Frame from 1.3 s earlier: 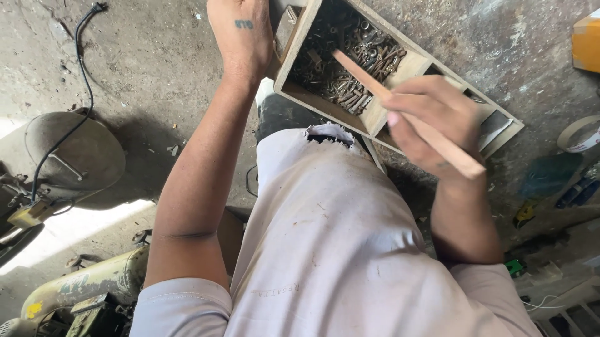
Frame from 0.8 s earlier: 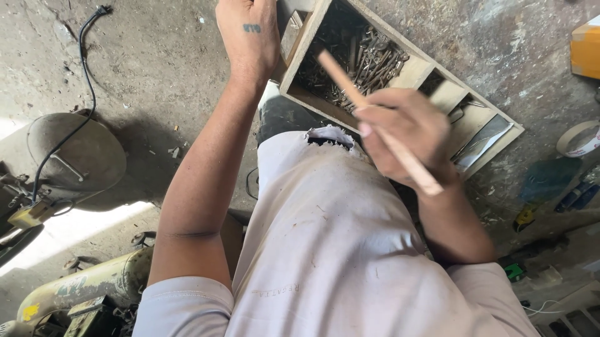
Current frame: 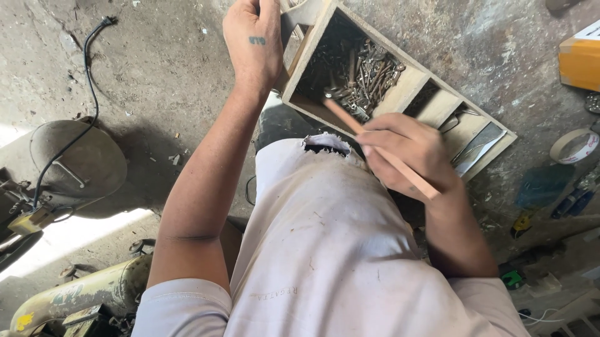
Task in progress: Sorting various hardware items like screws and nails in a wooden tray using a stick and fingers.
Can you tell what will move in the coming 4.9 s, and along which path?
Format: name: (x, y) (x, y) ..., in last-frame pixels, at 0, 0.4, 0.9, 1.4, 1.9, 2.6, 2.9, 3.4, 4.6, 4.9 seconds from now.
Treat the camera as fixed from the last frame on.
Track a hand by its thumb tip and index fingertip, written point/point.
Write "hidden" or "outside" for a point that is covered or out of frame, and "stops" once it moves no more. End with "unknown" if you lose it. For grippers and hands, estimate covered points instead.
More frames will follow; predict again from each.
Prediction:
wooden compartment tray: (394, 95) (395, 100) (395, 99) (396, 102) (401, 106) (401, 115) (398, 116) (392, 116) (387, 105) (390, 109)
wooden stick: (382, 148) (442, 153) (384, 106) (416, 130) (381, 102) (376, 125) (369, 178) (370, 176) (466, 260) (468, 253)
left hand: outside/(256, 26) outside/(259, 23) outside/(257, 21) outside/(259, 20) outside/(265, 22) outside/(266, 17) outside/(275, 22) outside/(275, 25) outside/(270, 17) outside/(265, 20)
right hand: (368, 141)/(364, 141) (423, 140)/(417, 138) (372, 104)/(373, 97) (403, 122)/(401, 114) (368, 96)/(366, 88) (368, 118)/(371, 121) (365, 163)/(363, 159) (364, 166)/(364, 163) (476, 243)/(458, 243) (475, 243)/(461, 239)

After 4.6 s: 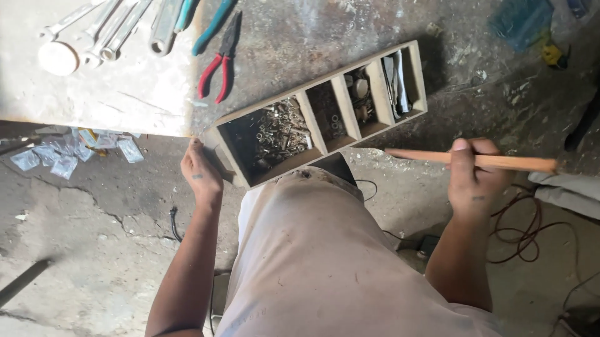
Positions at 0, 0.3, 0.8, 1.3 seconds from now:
wooden compartment tray: (321, 114) (324, 114) (307, 108) (306, 121)
wooden stick: (471, 159) (474, 149) (415, 79) (531, 66)
bundle of sandpaper and paper sheets: (397, 84) (397, 84) (398, 61) (487, 60)
left hand: (191, 141)/(204, 161) (196, 146)/(203, 166) (189, 147)/(197, 161) (178, 160)/(198, 165)
right hand: (462, 141)/(453, 152) (467, 139)/(460, 144) (401, 88)/(411, 83) (507, 64)/(511, 72)

